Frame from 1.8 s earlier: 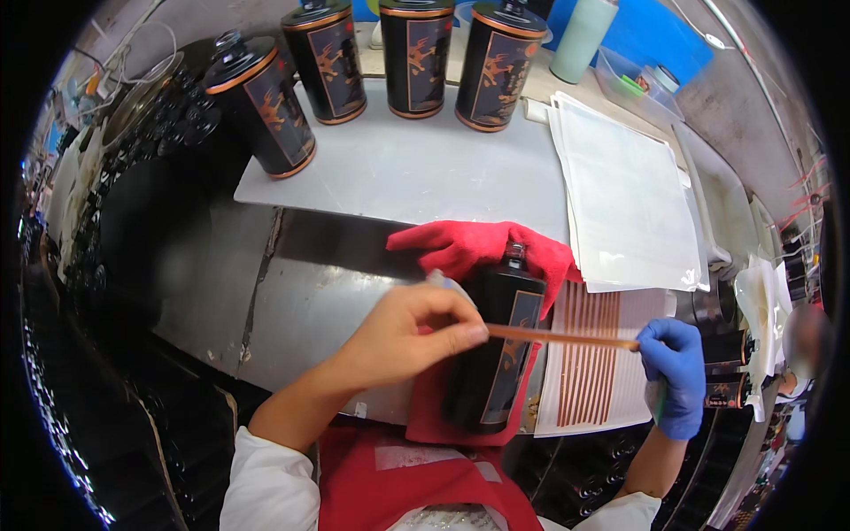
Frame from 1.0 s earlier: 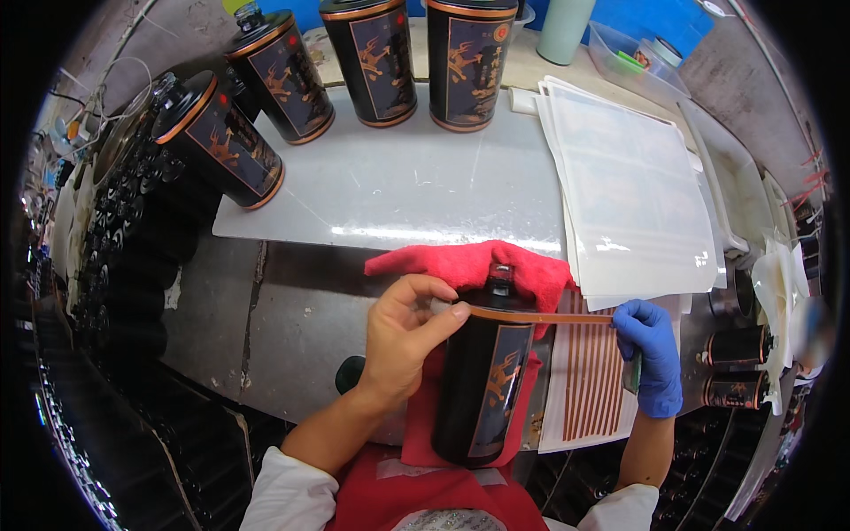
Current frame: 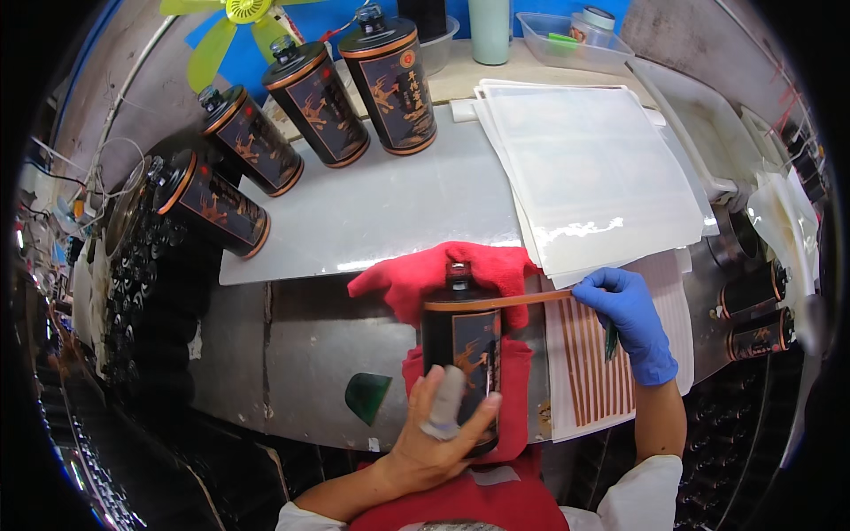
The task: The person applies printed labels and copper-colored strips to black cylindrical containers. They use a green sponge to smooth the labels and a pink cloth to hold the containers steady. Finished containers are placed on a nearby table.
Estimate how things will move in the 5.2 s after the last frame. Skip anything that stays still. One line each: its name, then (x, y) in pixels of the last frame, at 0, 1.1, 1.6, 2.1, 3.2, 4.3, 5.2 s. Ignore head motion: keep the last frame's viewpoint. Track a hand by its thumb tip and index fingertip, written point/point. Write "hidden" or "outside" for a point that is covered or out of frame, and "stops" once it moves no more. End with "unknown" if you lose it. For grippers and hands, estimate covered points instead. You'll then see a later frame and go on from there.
copper-colored strip: (497, 303) (458, 312) (470, 310) (461, 312) (458, 310) (455, 305) (456, 303)
green scraper: (611, 339) (542, 372) (553, 360) (545, 364) (557, 384) (520, 317) (514, 318)
left hand: (499, 458)/(495, 403) (481, 469)/(471, 410) (476, 443)/(489, 411) (499, 460)/(500, 405) (462, 304)/(412, 242) (483, 467)/(460, 398) (478, 460)/(459, 396)
right hand: (578, 291)/(580, 297) (489, 307)/(494, 313) (506, 302)/(513, 309) (493, 306)/(500, 310) (559, 337)/(537, 347) (516, 303)/(532, 269) (517, 301)/(531, 272)

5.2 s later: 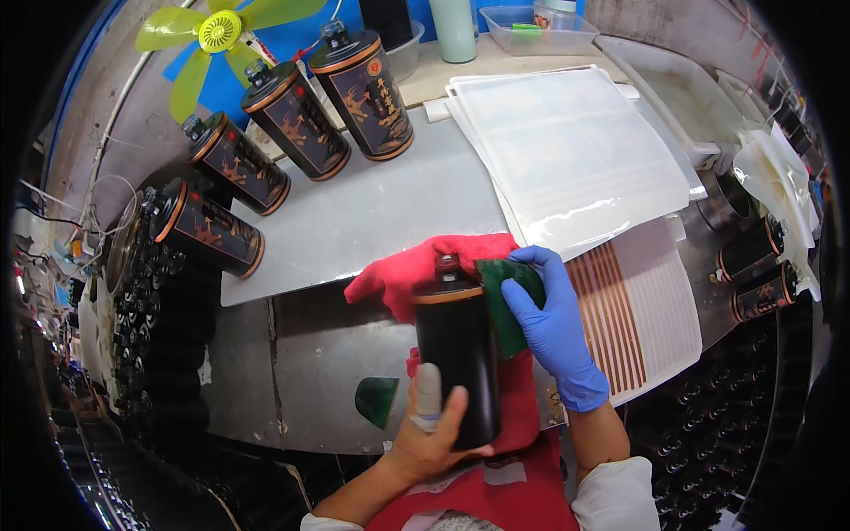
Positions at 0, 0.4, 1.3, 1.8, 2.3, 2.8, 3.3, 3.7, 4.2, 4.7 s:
copper-colored strip: (449, 296) (447, 294) (448, 282) (447, 279) (456, 275) (449, 272) stops
copper-colored strip: hidden hidden (620, 306) (630, 327) (644, 377) (526, 477) (524, 428) (536, 413) stops
green scraper: (506, 303) (499, 302) (627, 414) (650, 435) (662, 448) outside (631, 448) (630, 423) (631, 418) (626, 412)
left hand: (491, 450)/(463, 387) (493, 448)/(450, 380) (471, 426)/(426, 372) (467, 430)/(426, 376) (465, 413)/(422, 370) (497, 499)/(515, 425) (439, 454)/(434, 452) (461, 440)/(452, 443) (459, 439)/(439, 425) (458, 438)/(435, 422)
right hand: (506, 286)/(518, 256) (501, 285)/(514, 255) (646, 371)/(644, 377) (655, 410)/(652, 395) (663, 397)/(664, 399) (562, 503)/(566, 498) (619, 401)/(621, 398) (619, 378)/(617, 380) (621, 373)/(618, 375) (610, 370)/(610, 373)

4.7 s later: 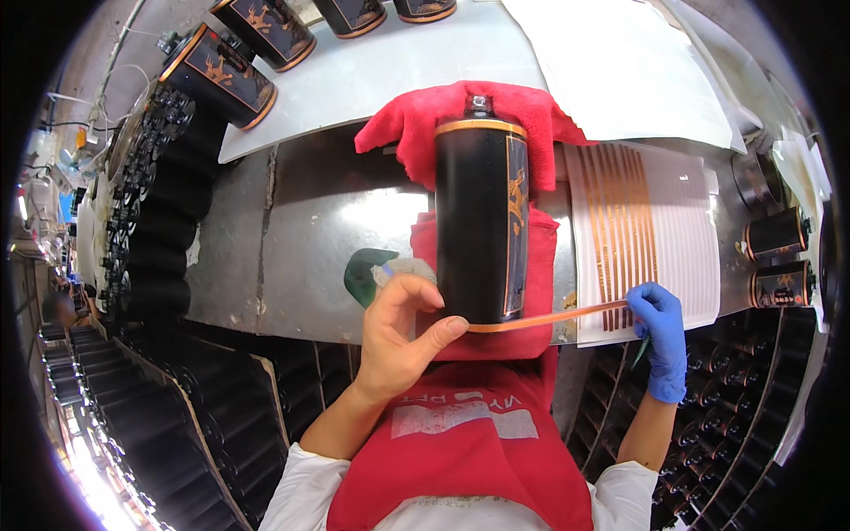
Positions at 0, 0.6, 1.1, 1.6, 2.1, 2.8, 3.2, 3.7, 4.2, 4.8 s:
copper-colored strip: (545, 319) (509, 329) (500, 333) (506, 331) (467, 331) (473, 334) (486, 331) (471, 329) (479, 328) (498, 333)
green scraper: (641, 352) (608, 363) (590, 373) (566, 383) (536, 396) (546, 380) (541, 381) (530, 385) (520, 400) (534, 380)
left hand: (461, 326)/(437, 299) (474, 347)/(426, 242) (495, 344)/(440, 228) (488, 318)/(504, 255) (486, 339)/(431, 233) (469, 334)/(426, 230) (477, 317)/(433, 213) (489, 340)/(442, 226) (483, 341)/(462, 245) (474, 336)/(476, 324)
right hand: (632, 298)/(631, 302) (591, 311)/(598, 313) (564, 315)/(573, 316) (545, 319)/(553, 320) (507, 337)/(516, 335) (522, 318)/(526, 318) (517, 314)/(521, 312) (500, 331)/(520, 319) (508, 340)/(519, 303) (523, 317)/(530, 295)

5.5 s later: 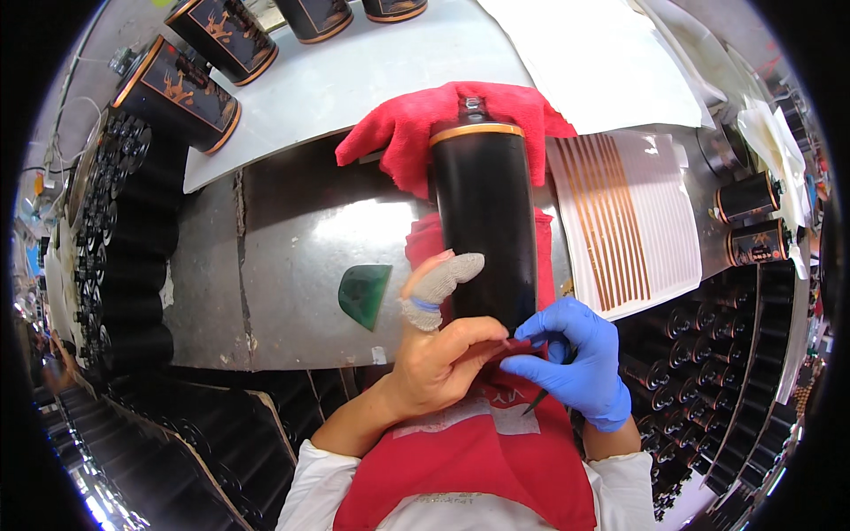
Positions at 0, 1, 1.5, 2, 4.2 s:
black bottle with printed label: (485, 223) (483, 222) (482, 223) (472, 222) (443, 232)
copper-colored strip: (477, 129) (476, 127) (477, 125) (470, 127) (450, 133)
copper-colored strip: (514, 342) (487, 333) (488, 327) (463, 331) (438, 341)
green scraper: (538, 397) (554, 379) (606, 286) (554, 350) (549, 326)
left hand: (492, 342)/(498, 327) (502, 331)/(473, 256) (533, 323)/(514, 247) (496, 307)/(460, 238) (459, 320)/(405, 247)
right hand: (510, 361)/(523, 328) (531, 307)/(533, 305) (617, 276)/(612, 247) (545, 350)/(558, 309) (549, 317)/(559, 288)

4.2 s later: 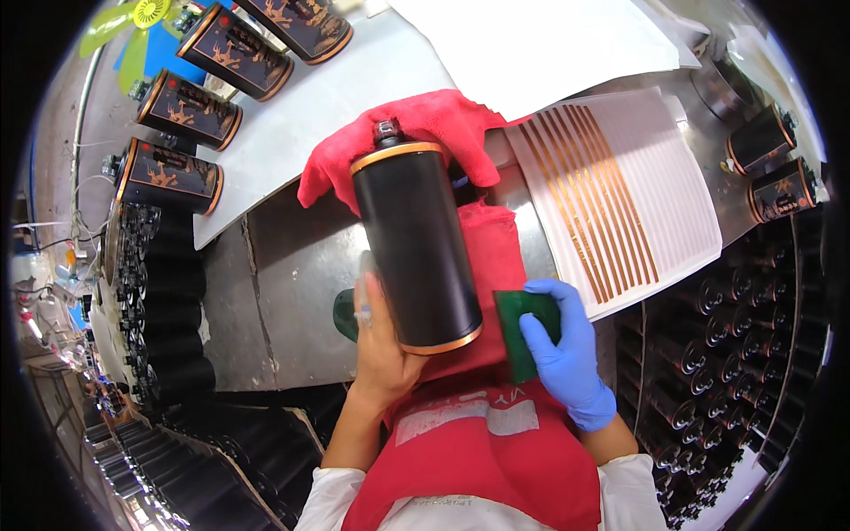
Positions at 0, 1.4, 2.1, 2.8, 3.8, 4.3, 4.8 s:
black bottle with printed label: (416, 246) (459, 227) (204, 134) stops
copper-colored strip: (396, 151) (408, 154) (162, 129) stops
copper-colored strip: (445, 346) (516, 317) (260, 178) (264, 168) stops
green scraper: (525, 329) (465, 114) (183, 98) (439, 145) (527, 302) (574, 187) hidden
plain black bottle: hidden hidden (151, 245) (172, 261) (434, 238) (428, 239) (422, 211)
left hand: (438, 330)/(364, 270) (454, 329)/(444, 290) (203, 260)/(169, 259) (171, 254)/(164, 256) (420, 270)/(369, 203) (430, 283)/(388, 211) (440, 258)/(395, 200)
right hand: (524, 319)/(534, 287) (392, 107)/(416, 107) (143, 92)/(157, 77) (379, 84)/(363, 69) (486, 282)/(486, 222) (534, 170)/(530, 91) (491, 91)/(494, 76)

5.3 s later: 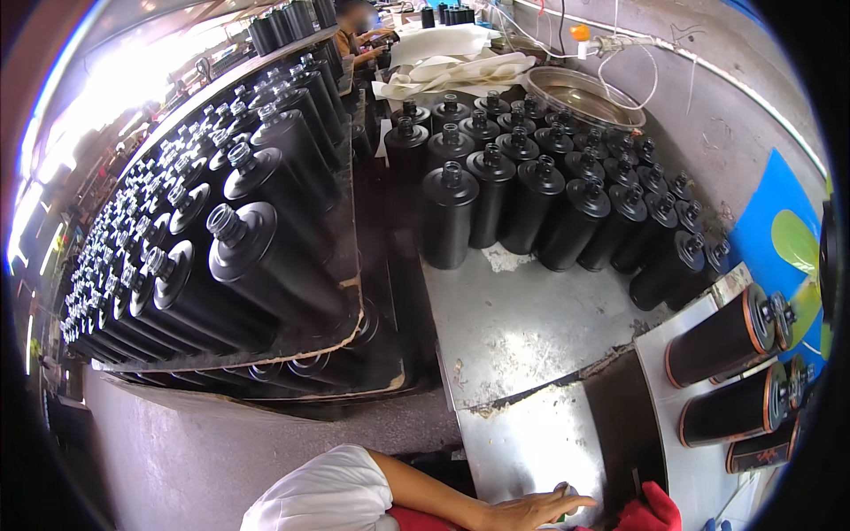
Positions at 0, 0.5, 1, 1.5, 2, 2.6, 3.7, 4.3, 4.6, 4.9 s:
left hand: outside/(591, 497) (579, 526)/(597, 530) outside outside outside (595, 508)/(635, 503) outside outside outside outside
right hand: (708, 520)/(716, 523) outside outside outside/(580, 529) (594, 524)/(592, 509) (648, 504)/(637, 489) outside outside outside unknown

